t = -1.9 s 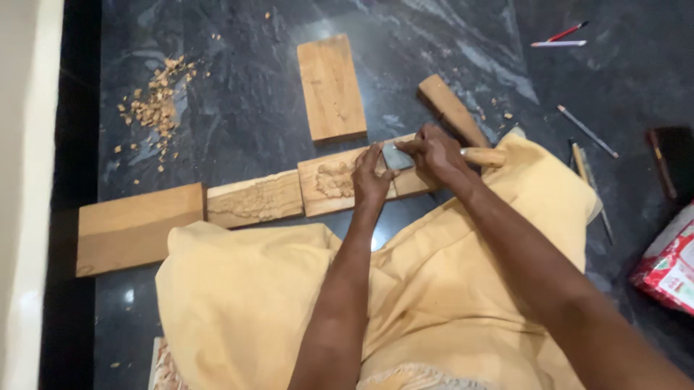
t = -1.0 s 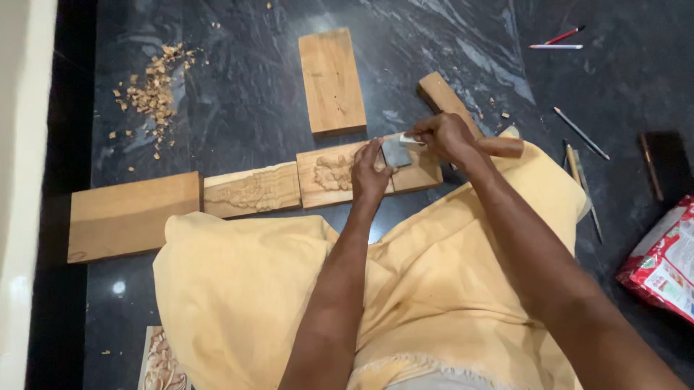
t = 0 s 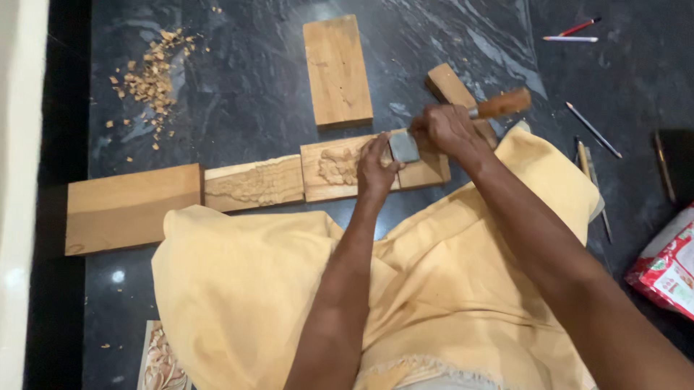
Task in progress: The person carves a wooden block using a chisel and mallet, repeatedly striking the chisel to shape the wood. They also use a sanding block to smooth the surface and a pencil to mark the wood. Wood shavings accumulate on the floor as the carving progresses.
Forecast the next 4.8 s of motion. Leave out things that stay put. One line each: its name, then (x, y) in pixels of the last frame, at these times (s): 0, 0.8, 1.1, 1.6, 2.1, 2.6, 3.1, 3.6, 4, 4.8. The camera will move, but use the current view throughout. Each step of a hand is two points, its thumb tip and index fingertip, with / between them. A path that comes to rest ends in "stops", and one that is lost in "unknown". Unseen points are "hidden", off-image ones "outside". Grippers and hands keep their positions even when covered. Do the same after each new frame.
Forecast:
flat chisel with wooden handle: (468, 114) (451, 125) (474, 167) (514, 159) (511, 168) (475, 215) (468, 225) (455, 235) (477, 213) (403, 217)
gray square sharpening stone: (403, 147) (398, 144) (398, 143) (428, 143) (469, 143) (523, 144) stops
left hand: (402, 163)/(388, 132) (397, 162)/(380, 131) (402, 155)/(389, 129) (509, 126)/(512, 125) (543, 130)/(560, 129) (509, 179)/(519, 193) (494, 204)/(502, 193) (477, 194)/(466, 143) (378, 138)/(385, 113) (404, 180)/(421, 194)
right hand: (415, 138)/(413, 134) (440, 93)/(432, 95) (503, 122)/(476, 119) (571, 127)/(553, 115) (564, 139)/(538, 131) (509, 200)/(476, 190) (498, 200)/(461, 179) (482, 195)/(454, 191) (521, 160)/(490, 162) (491, 159)/(489, 146)

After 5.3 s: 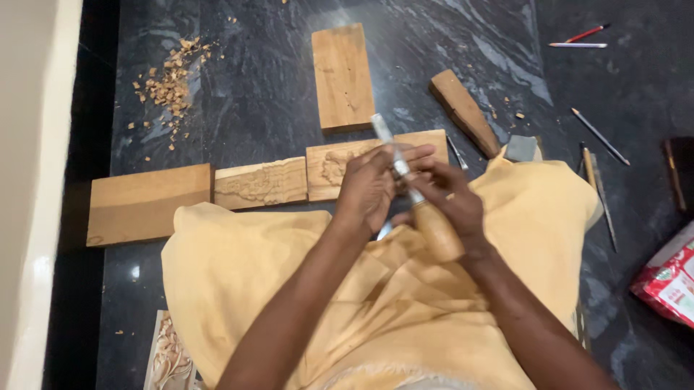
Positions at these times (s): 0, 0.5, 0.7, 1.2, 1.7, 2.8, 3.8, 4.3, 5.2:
flat chisel with wooden handle: (413, 190) (514, 131) (516, 124) (500, 125) (503, 122) (426, 119) (355, 115) (393, 104) (374, 105)
left hand: (385, 145)/(411, 149) (373, 204)/(354, 134) (372, 207)/(361, 137) (366, 207)/(357, 138) (374, 181)/(370, 146) (375, 122)/(373, 109) (366, 121)/(361, 108) (403, 110)/(399, 98) (400, 84)/(393, 77)
right hand: (402, 205)/(408, 172) (525, 114)/(518, 116) (524, 116)/(517, 121) (504, 117)/(494, 119) (506, 112)/(495, 117) (418, 129)/(420, 123) (475, 116)/(490, 99) (405, 151)/(403, 145) (466, 137)/(478, 128)

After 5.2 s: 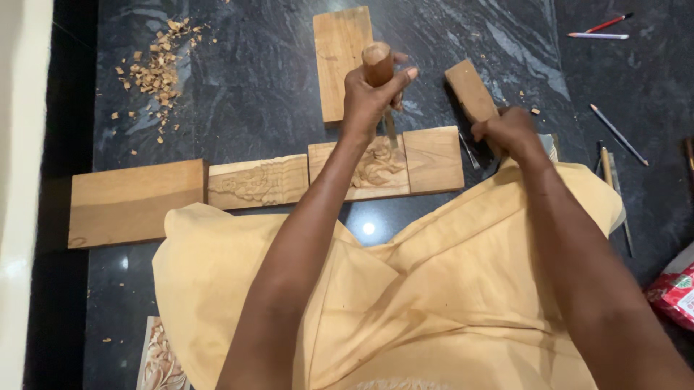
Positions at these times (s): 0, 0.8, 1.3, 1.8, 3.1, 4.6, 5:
flat chisel with wooden handle: (384, 97) (386, 108) (385, 108) (384, 108) (380, 118) (386, 115) (404, 131)
tapered wooden mallet: (478, 105) (515, 99) (513, 99) (512, 98) (526, 88) (527, 89) (493, 79)
left hand: (414, 75)/(406, 67) (411, 89)/(405, 93) (411, 90)/(404, 92) (410, 88)/(403, 93) (406, 101)/(396, 94) (419, 99)/(405, 90) (438, 125)/(426, 109)
right hand: (476, 132)/(488, 123) (501, 133)/(504, 121) (500, 134)/(503, 120) (498, 134)/(501, 123) (500, 140)/(511, 113) (496, 131)/(514, 113) (492, 126)/(529, 72)

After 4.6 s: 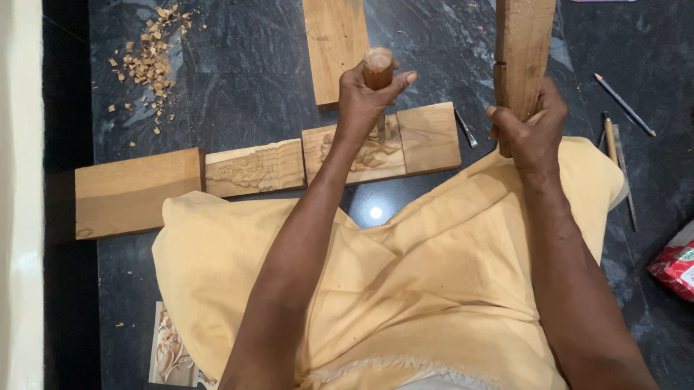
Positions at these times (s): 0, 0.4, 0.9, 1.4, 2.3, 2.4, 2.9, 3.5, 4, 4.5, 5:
flat chisel with wooden handle: (380, 95) (398, 111) (394, 110) (394, 113) (317, 68) (313, 67) (308, 67) (451, 113) (492, 157) (468, 167) (421, 188)
tapered wooden mallet: (522, 60) (479, 49) (439, 50) (437, 58) (476, 103) (490, 95) (480, 86) stops
left hand: (412, 77)/(398, 68) (432, 103)/(420, 87) (426, 95)/(418, 78) (425, 105)/(415, 92) (346, 28)/(334, 19) (339, 25)/(326, 18) (331, 23)/(316, 16) (487, 131)/(500, 81) (457, 171)/(478, 136) (401, 168)/(350, 113) (403, 179)/(358, 118)
right hand: (493, 107)/(511, 87) (485, 101)/(519, 41) (463, 99)/(480, 29) (469, 99)/(480, 41) (463, 129)/(478, 126) (473, 114)/(492, 107) (481, 107)/(496, 90) (435, 129)/(444, 116) (508, 137)/(490, 137) (460, 185)/(452, 177) (418, 204)/(424, 173)

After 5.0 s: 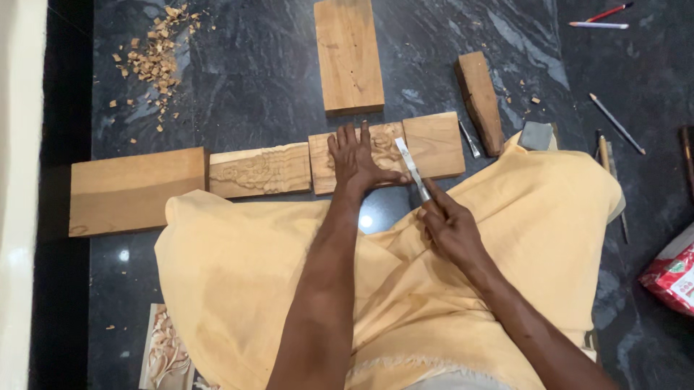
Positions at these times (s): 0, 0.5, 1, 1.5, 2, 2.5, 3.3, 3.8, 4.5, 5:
flat chisel with wooden handle: (424, 195) (415, 197) (415, 195) (420, 190) (455, 184) (459, 181) (439, 178) (473, 151) (465, 168) (380, 67)
left hand: (405, 186)/(362, 125) (407, 172)/(362, 124) (405, 168)/(365, 123) (412, 168)/(367, 124) (411, 175)/(365, 124) (391, 179)/(357, 124) (462, 189)/(489, 146) (513, 157)/(530, 107) (498, 182)/(526, 142) (416, 37)/(399, 18)
right hand: (422, 211)/(428, 181) (414, 212)/(417, 184) (411, 202)/(411, 182) (422, 198)/(421, 176) (457, 198)/(456, 181) (457, 193)/(454, 177) (470, 196)/(457, 193) (515, 113)/(529, 105) (484, 124)/(493, 115) (475, 130)/(491, 124)

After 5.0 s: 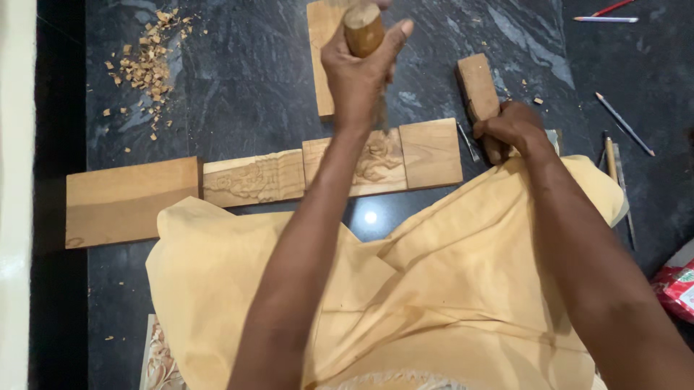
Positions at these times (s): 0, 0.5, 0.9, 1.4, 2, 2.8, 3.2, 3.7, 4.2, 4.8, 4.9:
flat chisel with wooden handle: (372, 71) (467, 184) (421, 214) (416, 206) (414, 202) (407, 202) (406, 200) (403, 198) (407, 178) (413, 195) (413, 194)
tapered wooden mallet: (483, 106) (549, 81) (637, 206) (634, 197) (635, 198) (494, 266) (478, 256) (473, 261) (499, 253) (498, 246) (498, 246)
left hand: (408, 40)/(390, 19) (510, 213)/(511, 203) (444, 260)/(436, 255) (437, 238)/(435, 237) (429, 231)/(443, 225) (427, 234)/(427, 229) (416, 232)/(430, 227) (416, 228)/(432, 221) (427, 221)/(435, 211) (441, 224)/(445, 217) (442, 221)/(445, 215)
right hand: (476, 130)/(493, 124) (535, 101)/(535, 97) (585, 219)/(612, 208) (574, 222)/(595, 207) (569, 225)/(597, 204) (504, 263)/(513, 229) (500, 264)/(507, 229) (494, 257)/(498, 225) (505, 257)/(517, 217) (502, 240)/(519, 214) (500, 240)/(519, 214)

